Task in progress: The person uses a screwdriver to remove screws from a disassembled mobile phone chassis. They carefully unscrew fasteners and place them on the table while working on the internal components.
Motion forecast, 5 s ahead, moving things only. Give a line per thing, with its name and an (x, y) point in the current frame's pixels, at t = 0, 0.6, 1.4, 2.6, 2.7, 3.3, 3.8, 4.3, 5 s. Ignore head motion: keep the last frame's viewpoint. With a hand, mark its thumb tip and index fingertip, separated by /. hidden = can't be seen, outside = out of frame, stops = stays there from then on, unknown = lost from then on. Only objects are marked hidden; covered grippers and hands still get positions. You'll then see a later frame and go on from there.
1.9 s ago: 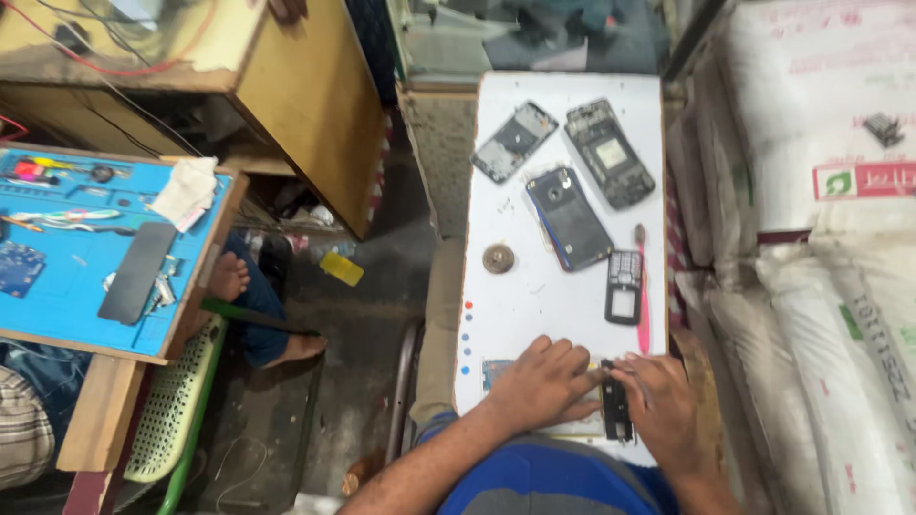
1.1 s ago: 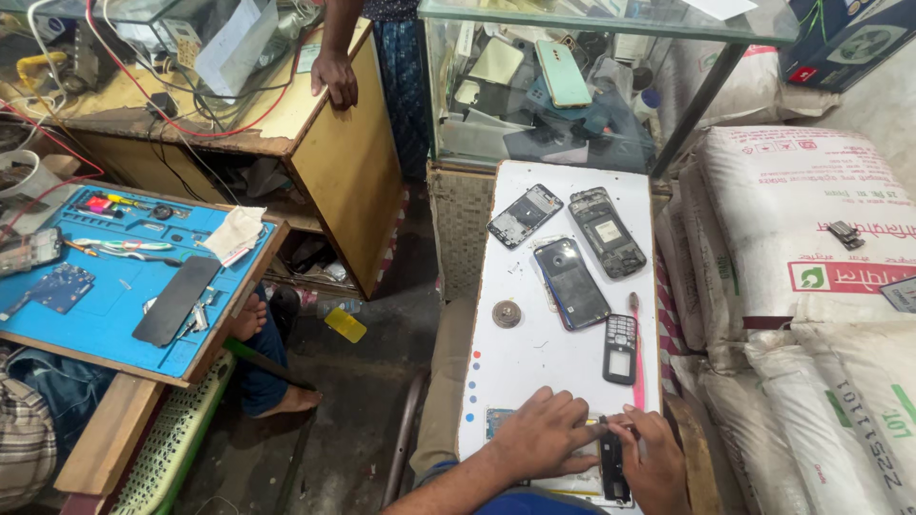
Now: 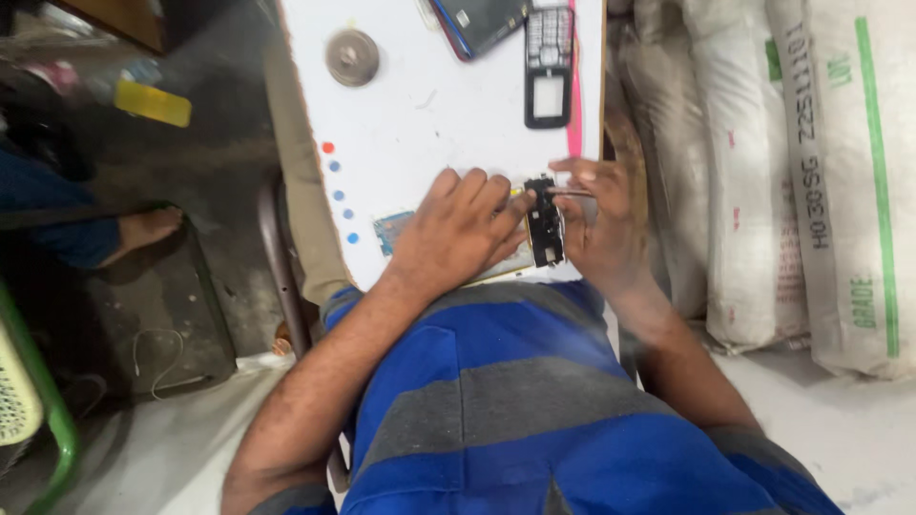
opened smartphone chassis with battery: (472, 233) (471, 233) (460, 228) (462, 228) (462, 227) (470, 221) (481, 217) stops
thin copper-coloured screwdriver: (570, 192) (557, 198) (538, 192) hidden hidden (652, 179) (745, 195) (728, 195) (625, 233)
left hand: (520, 240)/(523, 197) (523, 238)/(525, 197) (513, 237)/(516, 194) (514, 237)/(517, 192) (515, 236)/(517, 192) (515, 232)/(530, 189) (516, 226)/(539, 195) (503, 224)/(537, 213) (524, 256)/(518, 222)
right hand: (563, 194)/(584, 174) (554, 207)/(571, 194) (571, 210)/(565, 199) (562, 203)/(556, 196) (568, 209)/(559, 201) (647, 189)/(627, 177) (793, 192)/(741, 202) (774, 193)/(721, 204) (611, 246)/(612, 237)

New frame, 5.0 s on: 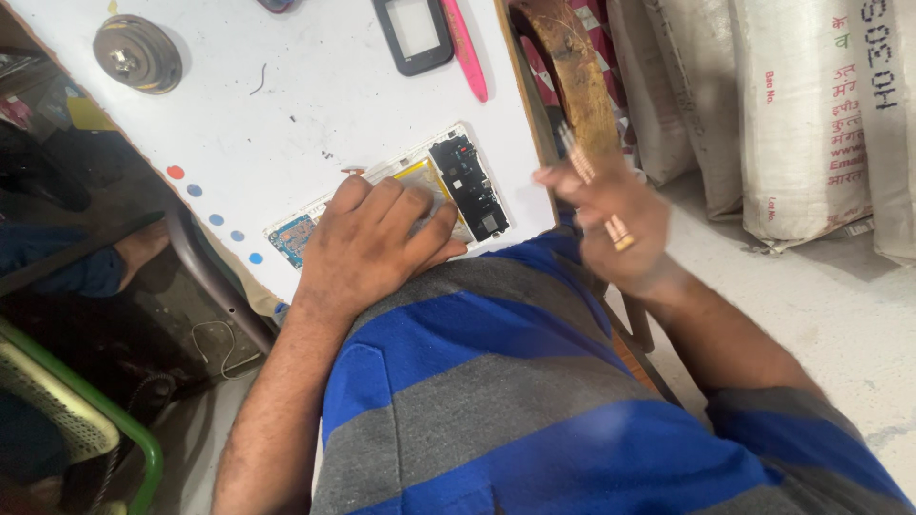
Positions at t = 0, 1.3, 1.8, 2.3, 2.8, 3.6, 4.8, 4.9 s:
opened smartphone chassis with battery: (394, 215) (384, 247) (381, 258) (384, 253) (379, 255) (388, 249) stops
thin copper-coloured screwdriver: (595, 187) (447, 204) (375, 205) (379, 201) (426, 185) (417, 180) (416, 166) (419, 163)
left hand: (466, 249)/(445, 209) (342, 244)/(319, 251) (331, 238)/(310, 247) (330, 238)/(311, 245) (346, 213)/(311, 189) (340, 181)/(319, 178) (324, 187)/(322, 162) (323, 188)/(321, 163)
right hand: (579, 209)/(575, 200) (425, 208)/(418, 184) (371, 202)/(338, 188) (376, 201)/(342, 187) (405, 189)/(395, 170) (401, 183)/(384, 163) (399, 172)/(389, 154) (404, 170)/(394, 153)

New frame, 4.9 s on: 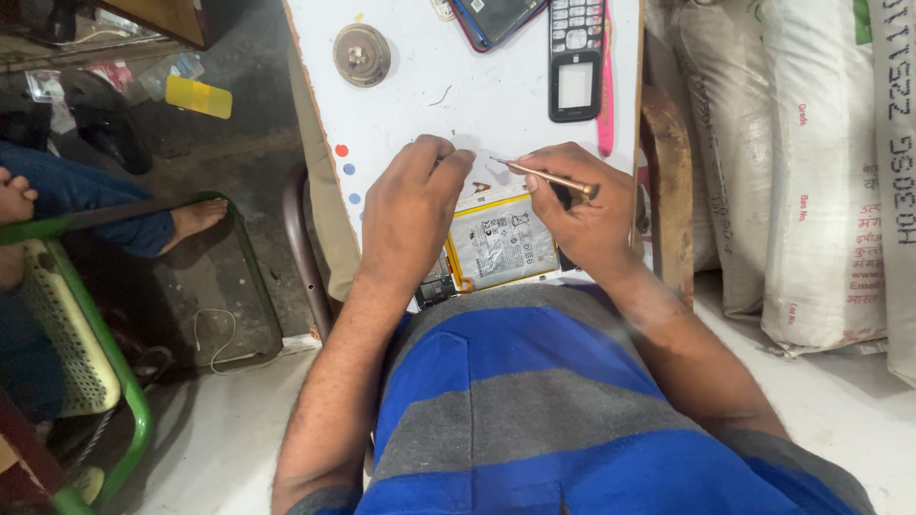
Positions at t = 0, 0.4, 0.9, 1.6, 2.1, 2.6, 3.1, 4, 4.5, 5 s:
thin copper-coloured screwdriver: (545, 175) (581, 169) (569, 179) (568, 180) (567, 182) (567, 183) (673, 174) (587, 185) (577, 188) (565, 194)
left hand: (457, 178)/(465, 157) (423, 177)/(419, 165) (508, 216)/(498, 189) (508, 211)/(500, 200) (504, 210)/(496, 200) (506, 208)/(498, 200) (526, 226)/(519, 179) (546, 240)/(550, 194) (541, 241)/(547, 195) (536, 243)/(539, 201)
right hand: (531, 178)/(526, 162) (564, 175)/(562, 160) (568, 185)/(601, 140) (560, 189)/(595, 133) (554, 190)/(592, 138) (553, 195)/(591, 142) (670, 177)/(722, 131) (591, 185)/(583, 172) (580, 190)/(594, 172) (545, 195)/(557, 177)

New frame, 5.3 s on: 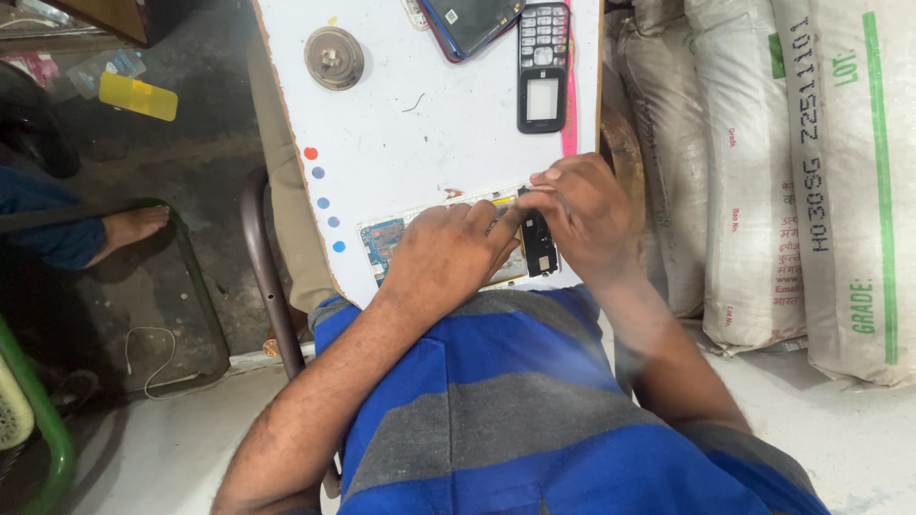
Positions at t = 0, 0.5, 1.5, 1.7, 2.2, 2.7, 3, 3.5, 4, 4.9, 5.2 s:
thin copper-coloured screwdriver: (541, 189) (542, 192) (538, 189) (541, 191) (539, 189) (540, 193) (540, 192) (599, 179) (618, 177) (562, 162) (568, 165)
left hand: (511, 246)/(517, 204) (510, 245)/(519, 200) (502, 231)/(519, 200) (501, 232)/(514, 203) (502, 232)/(520, 196) (500, 234)/(516, 200) (503, 235)/(516, 199) (503, 249)/(516, 210) (442, 265)/(407, 196) (440, 269)/(410, 202) (443, 277)/(415, 219)
right hand: (528, 189)/(545, 171) (537, 194)/(551, 177) (538, 185)/(539, 171) (535, 192)/(540, 178) (529, 196)/(545, 179) (540, 195)/(535, 184) (530, 198)/(537, 176) (584, 180)/(633, 141) (614, 179)/(664, 153) (561, 169)/(593, 128) (562, 172)/(601, 126)

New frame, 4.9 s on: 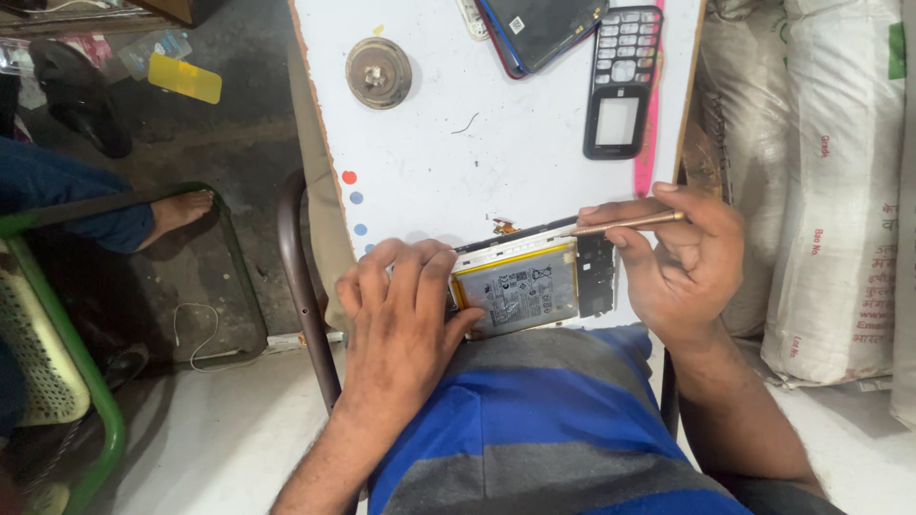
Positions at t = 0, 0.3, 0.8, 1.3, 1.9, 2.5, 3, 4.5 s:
opened smartphone chassis with battery: (504, 285) (514, 296) (546, 337) (543, 360) (529, 360) (526, 362) (536, 347) (491, 304)
thin copper-coloured screwdriver: (623, 225) (630, 232) (650, 222) (579, 214) (513, 237) (511, 243) (626, 119) (530, 274)
small orange flex cable: (504, 226) (504, 226) (504, 226) (504, 226) (488, 215) (526, 154) (565, 93) (566, 94)
left hand: (477, 319)/(449, 252) (479, 332)/(455, 274) (484, 375)/(488, 353) (493, 411)/(507, 390) (488, 408)/(491, 392) (485, 406)/(480, 388) (482, 376)/(482, 353) (465, 268)/(458, 251)
right hand: (619, 230)/(663, 193) (620, 235)/(675, 197) (646, 222)/(691, 171) (580, 214)/(593, 178) (504, 235)/(510, 225) (504, 244)/(506, 226) (611, 125)/(602, 89) (526, 274)/(523, 261)

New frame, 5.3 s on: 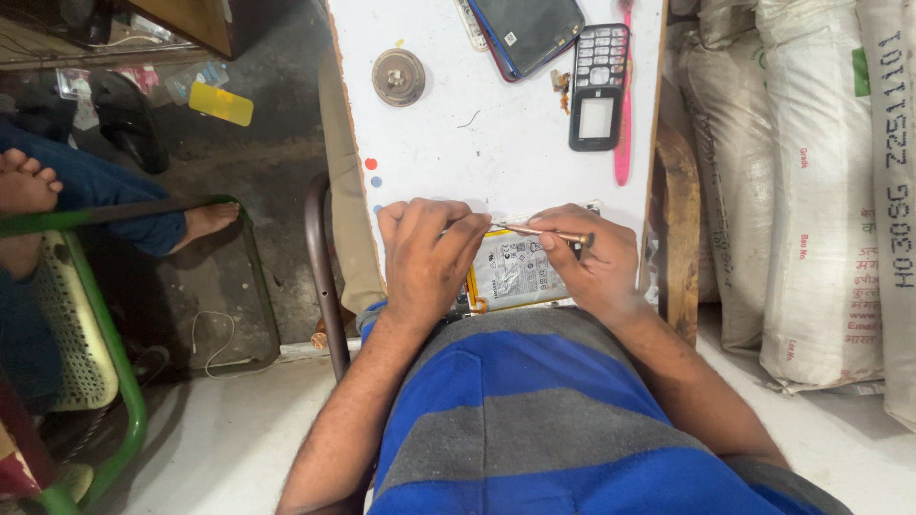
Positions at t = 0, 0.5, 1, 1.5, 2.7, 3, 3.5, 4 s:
opened smartphone chassis with battery: (504, 266) (504, 269) (506, 270) (516, 264) (524, 244) stops
thin copper-coloured screwdriver: (544, 233) (544, 234) (541, 237) (633, 220) (647, 242) (645, 243) (636, 238) (628, 242)
left hand: (484, 231)/(483, 218) (487, 231)/(483, 224) (487, 232)/(481, 227) (506, 247)/(501, 214) (546, 293)/(551, 244) stops
right hand: (541, 236)/(533, 225) (540, 237)/(533, 225) (536, 241)/(531, 226) (636, 224)/(625, 215) (632, 246)/(676, 221) (628, 249)/(674, 231) (615, 239)/(642, 222) (614, 241)/(622, 229)

